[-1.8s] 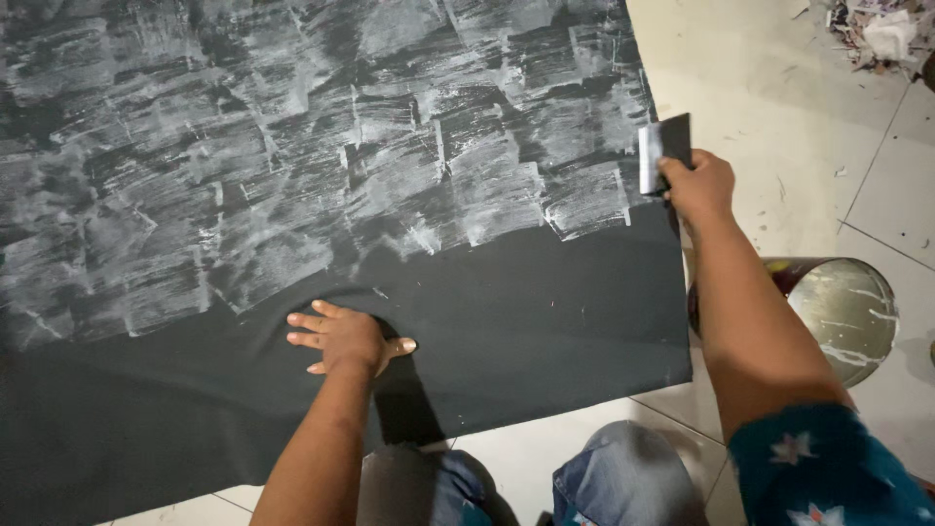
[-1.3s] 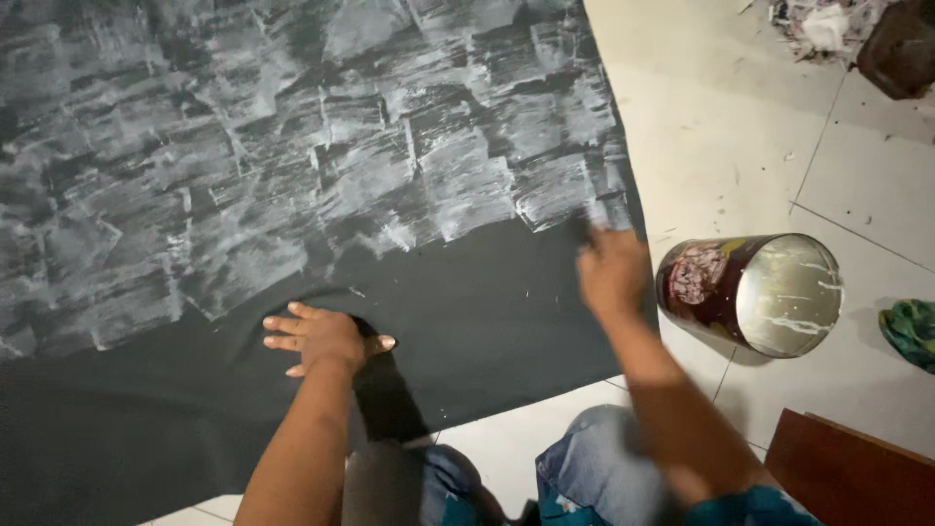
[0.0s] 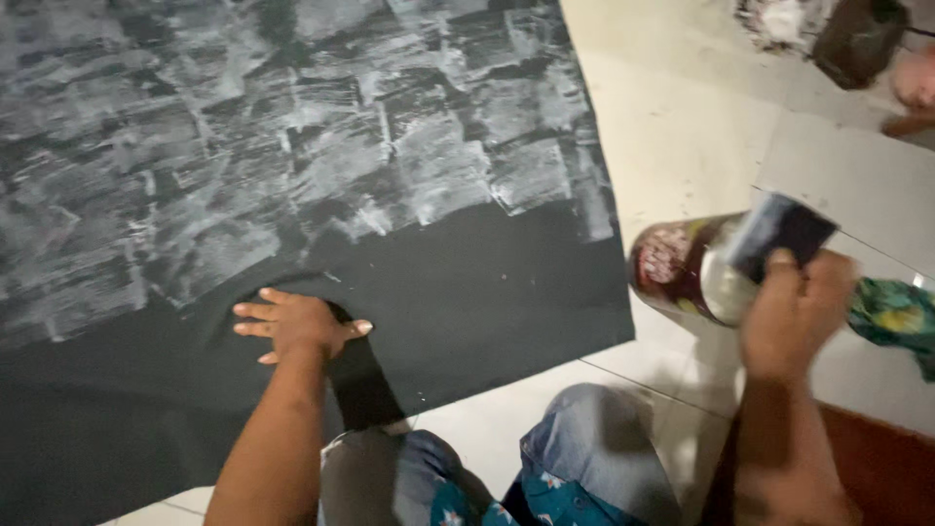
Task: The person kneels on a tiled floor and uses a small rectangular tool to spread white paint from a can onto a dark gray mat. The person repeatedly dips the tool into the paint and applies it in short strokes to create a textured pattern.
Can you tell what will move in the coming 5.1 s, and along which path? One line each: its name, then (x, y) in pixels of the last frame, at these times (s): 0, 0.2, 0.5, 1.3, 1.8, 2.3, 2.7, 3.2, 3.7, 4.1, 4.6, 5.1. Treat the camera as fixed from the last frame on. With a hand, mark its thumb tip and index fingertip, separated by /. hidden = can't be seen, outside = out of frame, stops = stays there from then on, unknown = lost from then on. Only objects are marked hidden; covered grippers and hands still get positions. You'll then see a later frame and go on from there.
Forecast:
small rectangular paint scraper: (780, 238) (731, 269) (645, 263) (430, 251) (526, 228) (678, 215) (679, 230) (680, 246) (379, 259) (459, 229) (594, 257) (581, 259)
right hand: (766, 258)/(772, 262) (744, 276)/(764, 266) (703, 261)/(720, 249) (450, 270)/(458, 253) (543, 250)/(551, 232) (684, 241)/(690, 234) (710, 263)/(731, 257) (683, 261)/(707, 247) (402, 271)/(407, 259) (471, 252)/(477, 238) (597, 248)/(616, 252) (583, 260)/(604, 271)

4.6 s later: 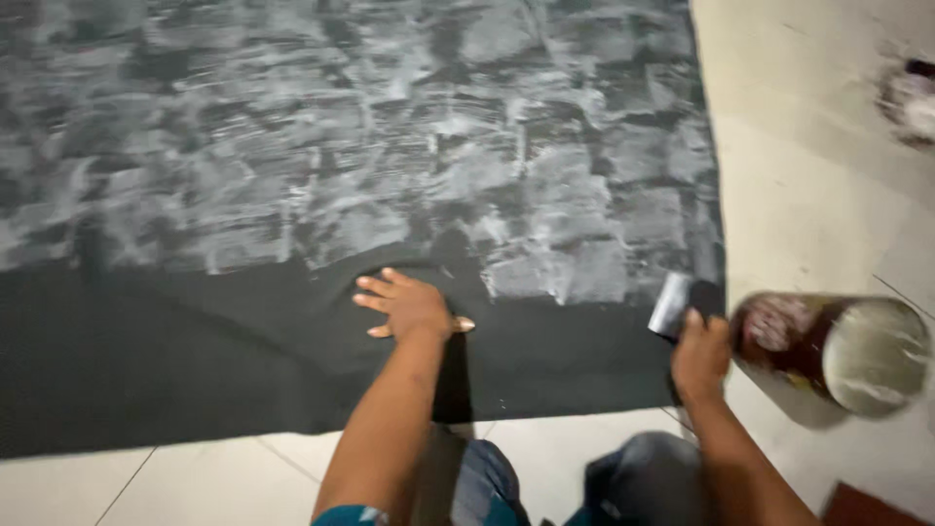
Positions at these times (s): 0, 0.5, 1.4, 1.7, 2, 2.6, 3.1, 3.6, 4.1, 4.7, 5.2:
small rectangular paint scraper: (685, 308) (670, 307) (644, 338) (644, 334) (648, 328) (787, 354) (769, 435) outside (747, 437) (697, 342) (746, 326)
maroon paint can: (830, 348) (830, 348) (830, 348) (830, 348) (830, 348) (853, 346) (821, 419) (824, 496) stops
left hand: (471, 321)/(381, 269) (473, 323)/(381, 270) (453, 342)/(363, 292) (438, 354)/(352, 300) (440, 345)/(352, 291) (441, 313)/(372, 279) stops
right hand: (691, 300)/(708, 308) (672, 309)/(692, 324) (648, 342)/(670, 343) (650, 337)/(673, 334) (654, 332)/(676, 329) (778, 372)/(793, 385) (775, 457)/(793, 465) outside (793, 478)/(821, 481) (691, 350)/(711, 346) (729, 328)/(743, 329)

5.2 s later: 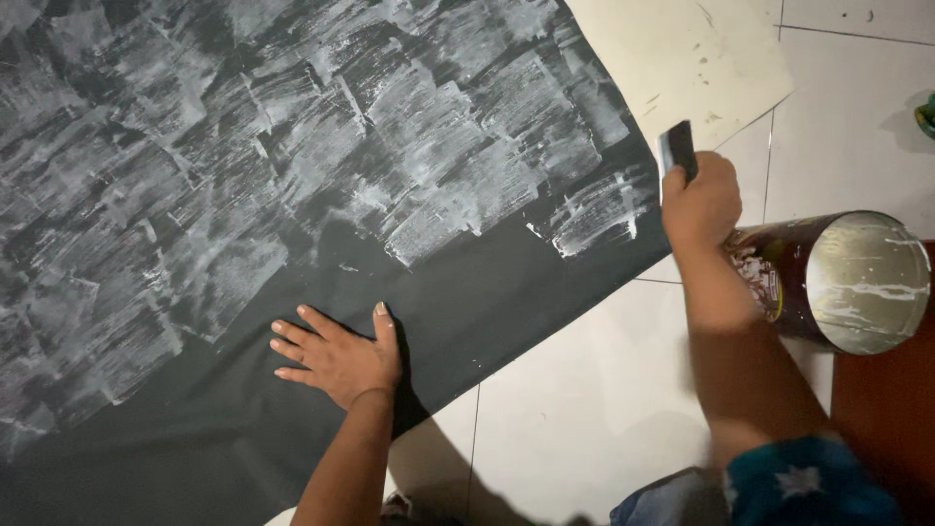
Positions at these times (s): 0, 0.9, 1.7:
small rectangular paint scraper: (678, 152) (618, 241) (920, 246)
right hand: (664, 164)/(678, 156) (618, 252)/(628, 233) (884, 281)/(912, 264)

